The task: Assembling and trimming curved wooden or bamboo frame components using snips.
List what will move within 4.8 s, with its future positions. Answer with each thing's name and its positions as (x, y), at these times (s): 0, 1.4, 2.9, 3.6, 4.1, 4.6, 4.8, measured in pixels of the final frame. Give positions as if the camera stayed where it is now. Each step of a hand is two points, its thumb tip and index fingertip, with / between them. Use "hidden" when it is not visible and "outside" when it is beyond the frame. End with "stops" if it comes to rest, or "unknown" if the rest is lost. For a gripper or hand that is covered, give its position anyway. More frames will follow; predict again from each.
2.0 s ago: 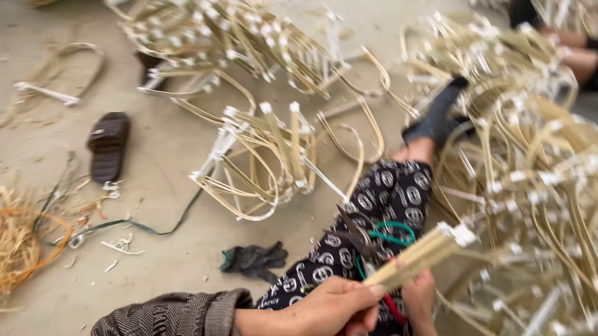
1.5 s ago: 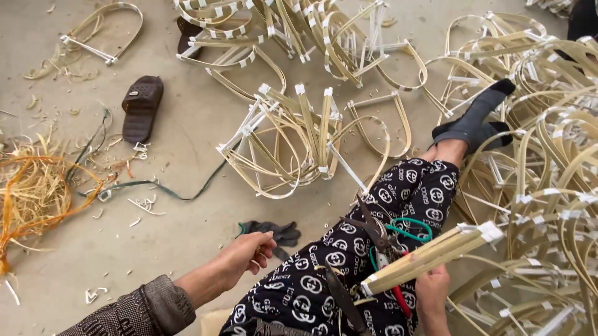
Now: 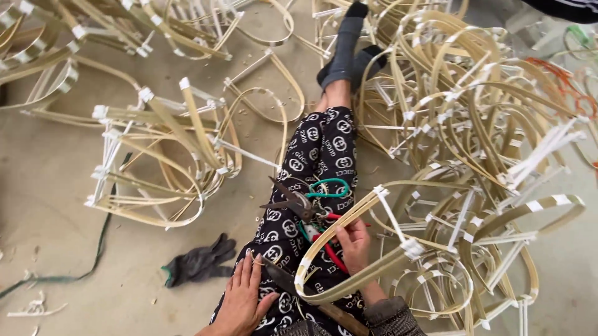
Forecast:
U-shaped bamboo frame with white crossbars: (360, 271) (291, 192) (286, 283) (311, 262) (288, 278) (316, 264) (289, 275)
knife with wooden handle: (313, 299) (313, 299) hidden (293, 314) (320, 312) (293, 330) (326, 311)
left hand: (275, 296)/(259, 255) (284, 235)/(285, 240) (265, 292)/(279, 288) (266, 290)/(275, 288) (232, 324)/(242, 321) (259, 309)/(275, 304) (241, 319)/(253, 320)
right hand: (339, 226)/(340, 220) (311, 229)/(309, 219) (284, 298)/(273, 286) (282, 301)/(277, 279) (312, 285)/(305, 268) (284, 310)/(276, 300) (324, 284)/(318, 267)

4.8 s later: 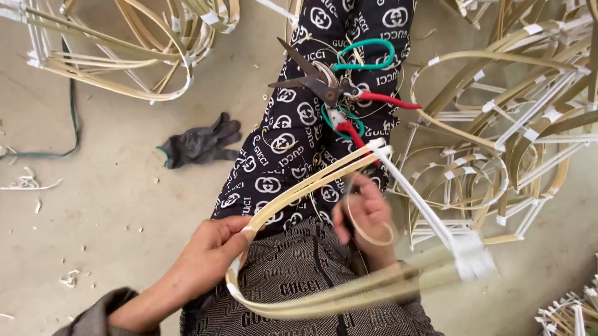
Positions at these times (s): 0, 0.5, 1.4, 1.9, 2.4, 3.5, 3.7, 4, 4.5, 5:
U-shaped bamboo frame with white crossbars: (310, 185) (359, 184) (303, 194) (338, 185) (316, 192) (288, 205) (292, 208) (309, 201) (283, 216) (283, 221)
knife with wooden handle: (349, 224) (307, 246) (342, 226) (311, 245) (333, 234) (336, 227) (331, 233) (316, 245) (336, 239) (337, 241)
left hand: (255, 232)/(269, 229) (279, 225)/(297, 209) (246, 243)/(260, 227) (284, 219)/(295, 230) (264, 230)/(278, 224) (238, 247)/(256, 239) (263, 233)/(280, 218) (285, 219)/(291, 216) (257, 232)/(264, 228) (261, 237)/(270, 234)
right hand: (351, 198)/(345, 176) (302, 225)/(296, 203) (337, 195)/(331, 184) (305, 226)/(298, 204) (326, 211)/(325, 184) (329, 198)/(324, 180) (322, 207)/(315, 190) (306, 223)/(301, 200) (326, 206)/(318, 197) (330, 212)/(317, 207)

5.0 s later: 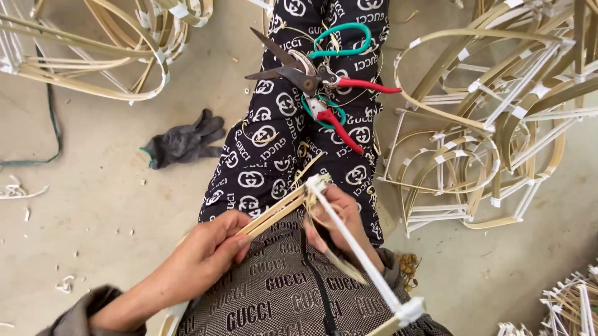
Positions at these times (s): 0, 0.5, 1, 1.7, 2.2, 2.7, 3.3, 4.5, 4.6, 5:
U-shaped bamboo frame with white crossbars: (269, 217) (263, 218) (255, 210) (260, 162) (158, 83) (218, 91) (284, 139) (287, 144) (331, 137) (337, 139)
knife with wooden handle: (324, 233) (317, 241) (315, 223) (328, 126) (352, 204) (330, 179) (380, 189) (337, 227) (325, 233) (312, 243)
left hand: (247, 234)/(257, 231) (237, 238)/(250, 234) (241, 225)/(249, 220) (249, 173)/(257, 171) (171, 96)/(169, 77) (236, 106)/(217, 79) (245, 161)/(260, 156) (274, 162)/(289, 155) (280, 157)/(297, 150) (279, 154)/(290, 154)
right hand: (318, 205)/(305, 200) (304, 213)/(287, 203) (290, 216)/(310, 181) (306, 141)/(307, 114) (304, 155)/(308, 107) (325, 112)/(291, 100) (365, 130)/(336, 116) (305, 185)/(296, 164) (301, 195)/(291, 164) (283, 210)/(281, 169)

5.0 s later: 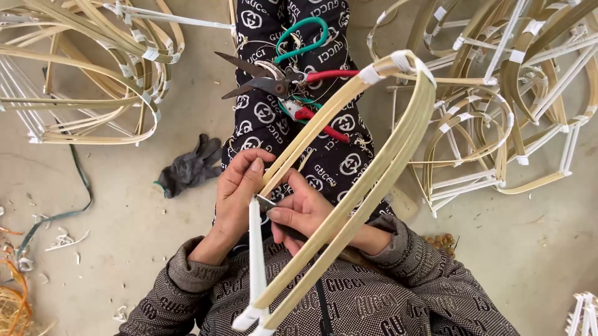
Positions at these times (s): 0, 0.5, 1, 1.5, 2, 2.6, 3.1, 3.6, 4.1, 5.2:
U-shaped bamboo frame with white crossbars: (308, 133) (280, 172) (309, 138) (282, 183) (313, 156) (287, 173) (278, 175) (271, 191) (264, 223) (253, 223)
knife with wooden handle: (308, 238) (336, 229) (303, 245) (327, 229) (292, 247) (292, 248) (306, 239) (327, 219) (335, 235) (331, 244)
left hand: (256, 162)/(269, 159) (236, 195)/(253, 190) (249, 168)/(264, 165) (234, 204)/(249, 205) (253, 180)/(269, 180) (234, 199)/(251, 198) (226, 203)/(243, 202) (222, 213)/(240, 214) (258, 214)/(274, 198) (246, 231)/(257, 215)
right hand: (271, 212)/(266, 175) (290, 189)/(285, 175) (271, 220)/(258, 182) (300, 191)/(291, 175) (272, 226)/(264, 176) (272, 217)/(261, 184) (281, 211)/(270, 185) (306, 179)/(300, 164) (291, 194)/(280, 184) (287, 211)/(277, 206)

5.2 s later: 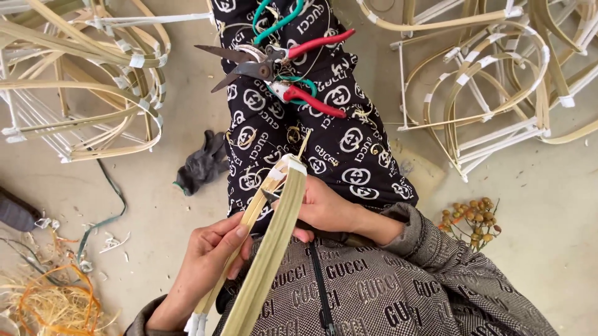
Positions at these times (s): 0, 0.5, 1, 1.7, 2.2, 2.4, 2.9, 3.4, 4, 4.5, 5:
U-shaped bamboo frame with white crossbars: (250, 219) (245, 229) (238, 246) (241, 235) (223, 228) (225, 227) (232, 249) (215, 193) (230, 255) (226, 266) (227, 265)
knife with wooden handle: (327, 234) (326, 242) (322, 246) (293, 200) (322, 182) (335, 174) (317, 196) (332, 206) (326, 217) (325, 220) (318, 222)
left hand: (243, 229)/(256, 211) (241, 236)/(251, 215) (234, 255)/(245, 233) (232, 234)/(243, 219) (229, 204)/(252, 198) (228, 205)/(245, 196) (232, 193)/(247, 174) (234, 179)/(252, 186) (245, 189)/(259, 170) (243, 193)/(256, 174) (247, 194)/(259, 177)
right hand: (276, 206)/(268, 202) (272, 213)/(262, 201) (278, 210)/(267, 199) (281, 215)/(282, 172) (269, 167)/(250, 144) (276, 125)/(275, 73) (267, 158)/(246, 155) (278, 173)/(275, 175) (261, 187)/(254, 168) (263, 188)/(259, 175) (262, 191)/(253, 177)

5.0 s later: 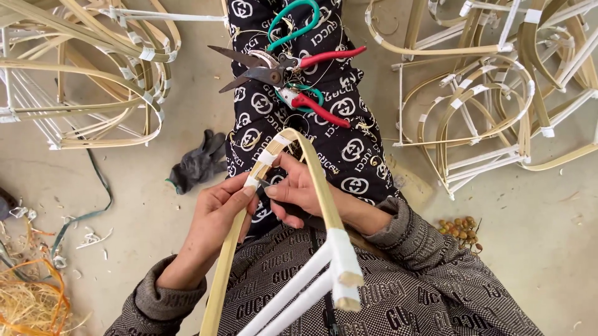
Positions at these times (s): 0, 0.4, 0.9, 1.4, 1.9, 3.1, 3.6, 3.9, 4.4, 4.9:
U-shaped bamboo frame with white crossbars: (224, 261) (223, 265) (247, 214) (291, 181) (277, 172) (286, 158) (292, 137) (294, 136) (243, 102) (272, 117)
knife with wooden handle: (320, 224) (328, 225) (330, 219) (335, 226) (332, 221) (339, 213) (335, 225) (335, 225) (336, 210) (330, 189)
left hand: (251, 192)/(264, 176) (248, 193)/(261, 179) (247, 194)/(263, 186) (256, 189)/(270, 178) (253, 196)/(266, 191) (258, 189)/(274, 178) (258, 186)/(272, 179) (256, 194)/(268, 189) (230, 178)/(241, 167) (267, 129)/(262, 114)
right hand: (268, 189)/(259, 175) (269, 190)/(259, 177) (281, 175)/(271, 140) (271, 193)/(261, 177) (279, 189)/(268, 182) (288, 170)/(285, 156) (276, 189)/(268, 177) (275, 189)/(269, 185) (293, 173)/(282, 149) (296, 131)/(284, 117)

